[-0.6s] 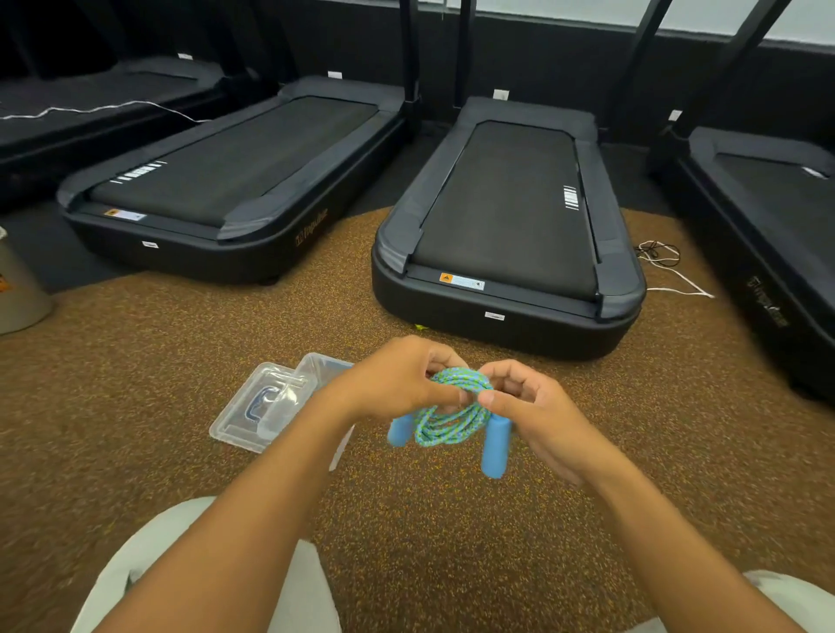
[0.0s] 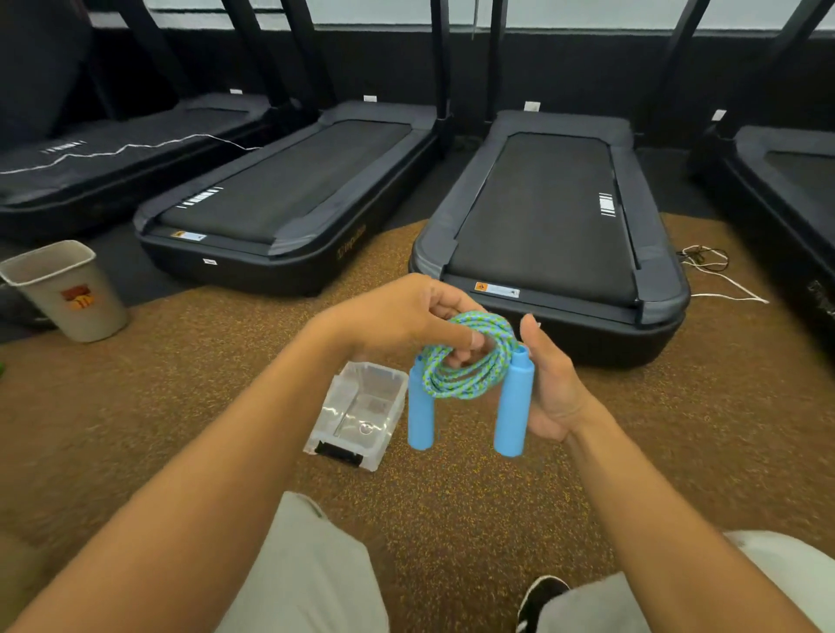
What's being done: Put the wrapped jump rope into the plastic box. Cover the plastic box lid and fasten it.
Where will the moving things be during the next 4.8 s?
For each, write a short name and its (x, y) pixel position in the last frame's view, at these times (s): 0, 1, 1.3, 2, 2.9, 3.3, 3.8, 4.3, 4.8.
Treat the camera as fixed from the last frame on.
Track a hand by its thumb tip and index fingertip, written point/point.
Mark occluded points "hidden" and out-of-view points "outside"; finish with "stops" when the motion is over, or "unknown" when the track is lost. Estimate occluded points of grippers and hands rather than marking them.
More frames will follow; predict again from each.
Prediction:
green jump rope with blue handles: (467, 376) (361, 390) (370, 390) (374, 414) (362, 417) stops
clear plastic lid with black handle: (331, 407) (331, 407) (331, 407) (331, 407) (331, 407) (331, 407) (306, 407) (313, 415) (309, 405)
left hand: (477, 346)/(484, 339) (367, 350)/(367, 343) (353, 365)/(360, 365) (354, 397)/(359, 396) (339, 388)/(340, 387) (282, 390)/(282, 391) (274, 418)/(270, 425) (275, 437)/(260, 438) (269, 427)/(268, 420)
right hand: (512, 319)/(445, 338) (355, 366)/(353, 368) (363, 372)/(362, 371) (363, 400)/(363, 407) (353, 388)/(375, 383) (323, 348)/(322, 345) (313, 370)/(314, 367) (328, 379)/(332, 375) (321, 368)/(324, 368)

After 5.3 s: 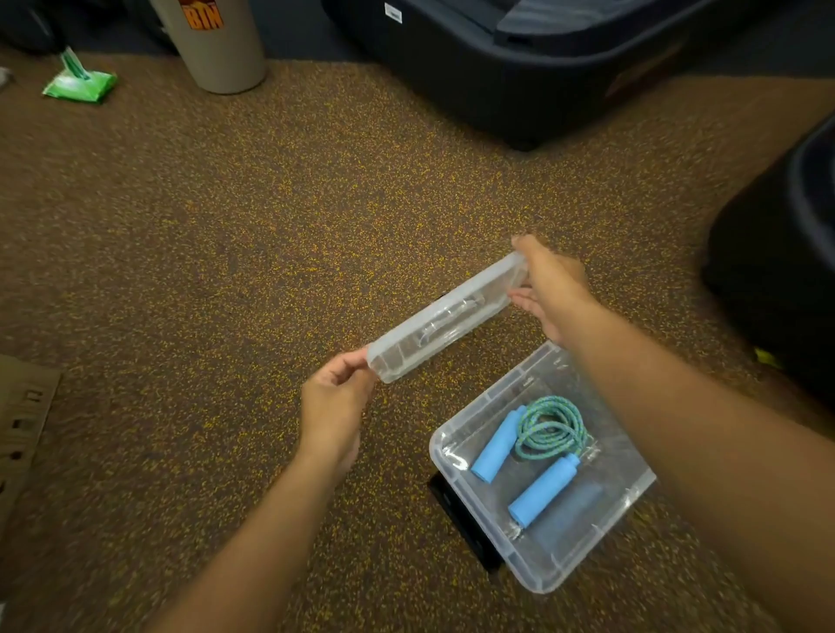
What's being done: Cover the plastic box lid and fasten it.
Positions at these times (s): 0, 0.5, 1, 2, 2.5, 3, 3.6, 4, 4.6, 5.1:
clear plastic lid with black handle: (447, 317) (464, 367) (536, 435) (547, 456) (555, 458) (533, 447) (532, 445) (533, 446) (559, 462) (553, 453)
left hand: (375, 376)/(380, 357) (377, 397)/(342, 375) (429, 454)/(418, 433) (461, 476)/(441, 427) (559, 429)/(580, 383) (578, 389)/(614, 312) (577, 391)/(609, 340) (578, 389)/(610, 341) (452, 556)/(497, 484) (427, 502)/(473, 466)
right hand: (514, 244)/(511, 268) (544, 312)/(546, 292) (639, 376)/(630, 349) (639, 409)/(635, 384) (639, 405)/(691, 388) (635, 409)/(669, 389) (647, 423)/(665, 400) (659, 418)/(661, 399) (486, 573)/(525, 525) (501, 575)/(528, 534)

